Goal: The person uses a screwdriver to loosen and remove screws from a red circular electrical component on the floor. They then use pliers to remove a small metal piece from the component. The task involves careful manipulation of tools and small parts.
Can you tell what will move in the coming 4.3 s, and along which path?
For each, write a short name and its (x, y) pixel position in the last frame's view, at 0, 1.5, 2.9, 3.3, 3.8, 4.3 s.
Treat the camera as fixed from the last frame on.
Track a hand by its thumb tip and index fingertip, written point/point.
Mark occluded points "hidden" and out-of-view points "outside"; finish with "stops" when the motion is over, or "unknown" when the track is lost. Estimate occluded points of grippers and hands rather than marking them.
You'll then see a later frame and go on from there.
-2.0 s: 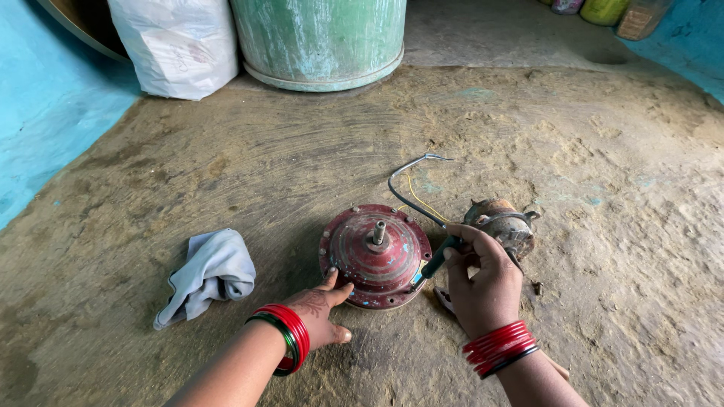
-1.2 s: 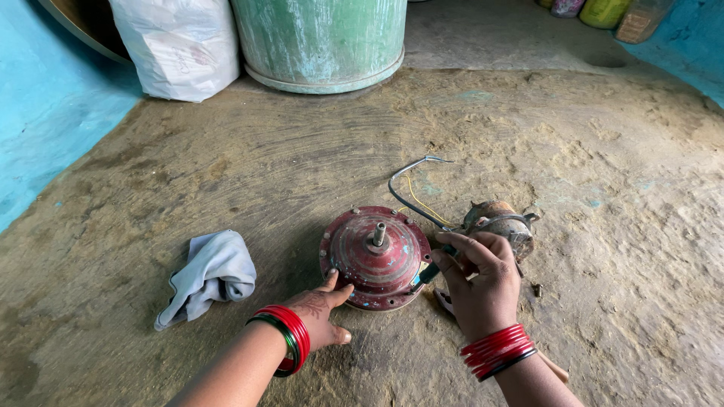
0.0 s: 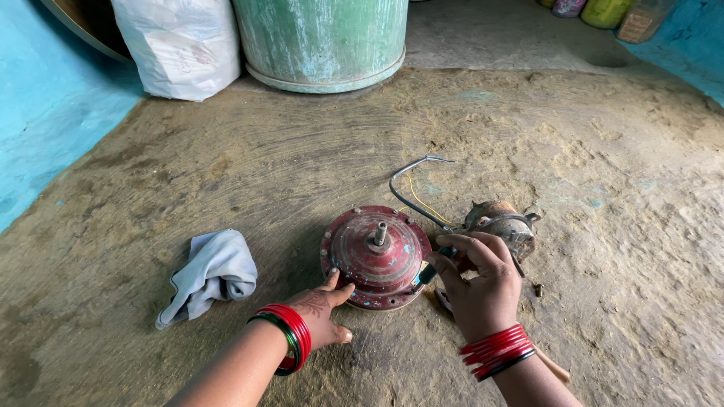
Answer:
dark green screwdriver: (430, 270) (434, 265) (357, 272) stops
left hand: (348, 340)/(352, 285) (348, 340)/(352, 285) (358, 271)/(355, 250) (357, 271)/(356, 249) (363, 274)/(363, 249) (364, 272)/(365, 244)
right hand: (430, 258)/(443, 236) (445, 254)/(451, 232) (433, 274)/(427, 257) (401, 297)/(415, 279) (405, 296)/(415, 273) (412, 298)/(407, 273)

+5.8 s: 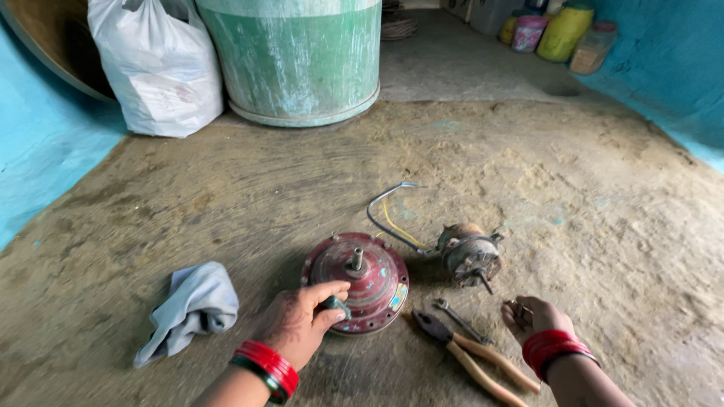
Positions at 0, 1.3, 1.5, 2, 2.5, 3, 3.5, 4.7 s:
dark green screwdriver: (338, 308) (323, 300) (319, 302) (352, 314) (375, 324) (368, 361) (374, 356) (374, 356)
left hand: (345, 310)/(349, 280) (320, 296)/(320, 278) (315, 293)/(312, 279) (339, 299)/(342, 303) (290, 276)/(290, 288) (309, 290)/(311, 305) (314, 283)/(312, 294) (327, 293)/(315, 298)
right hand: (524, 298)/(516, 297) (531, 329)/(537, 304) (531, 314)/(540, 287) (360, 349)/(368, 304) (390, 340)/(390, 314) (394, 365)/(387, 348) (473, 322)/(478, 318) (460, 325)/(475, 319)

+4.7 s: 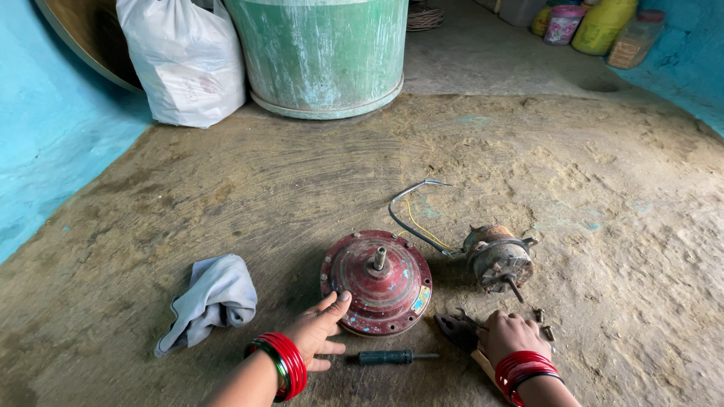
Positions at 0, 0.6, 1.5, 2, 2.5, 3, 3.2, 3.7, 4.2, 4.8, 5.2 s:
small metal wrench: (477, 323) (459, 297) (433, 321) (452, 310) (451, 309) (452, 309) (453, 307) (454, 291) (446, 295) (437, 303) (425, 311)
left hand: (346, 292)/(332, 295) (341, 285)/(336, 302) (311, 272)/(310, 276) (360, 294)/(334, 286) (365, 309)/(347, 305) (365, 306)/(347, 304) (361, 304)/(346, 303) (362, 305)/(348, 304) (363, 305)/(349, 303) (355, 300)/(342, 300) (348, 295)/(334, 292)
right hand: (480, 331)/(496, 325) (463, 307)/(461, 293) (440, 331)/(426, 319) (465, 315)/(452, 305) (458, 315)/(448, 303) (456, 319)/(454, 295) (459, 318)/(458, 301) (452, 292)/(464, 277) (450, 290)/(453, 275) (425, 307)/(432, 297) (421, 314)/(425, 307)

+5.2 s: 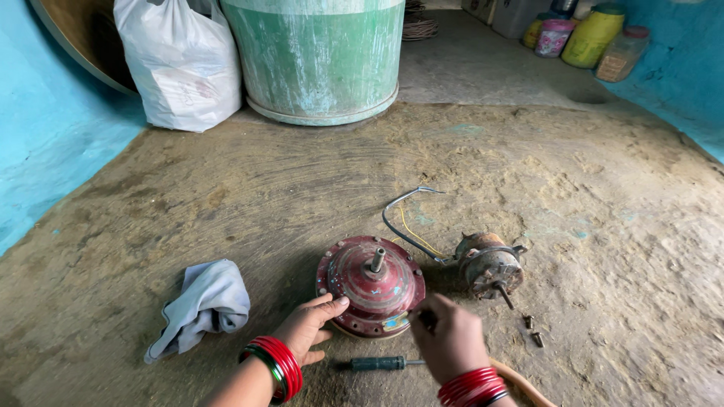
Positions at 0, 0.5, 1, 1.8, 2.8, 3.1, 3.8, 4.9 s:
small metal wrench: (420, 314) (394, 296) (367, 277) (443, 334) (436, 333) (433, 335) (439, 333) (451, 328)
left hand: (343, 298)/(328, 295) (333, 285)/(341, 289) (304, 260)/(335, 276) (351, 367)/(361, 315) (351, 377)/(364, 317) (361, 368)/(365, 300) (355, 366)/(368, 301) (361, 365)/(367, 298)
right hand: (415, 317)/(420, 310) (323, 336)/(321, 315) (362, 289)/(367, 282) (451, 326)/(459, 323) (442, 340)/(441, 350) (441, 339)/(437, 354) (447, 336)/(450, 352) (458, 327)/(464, 332)

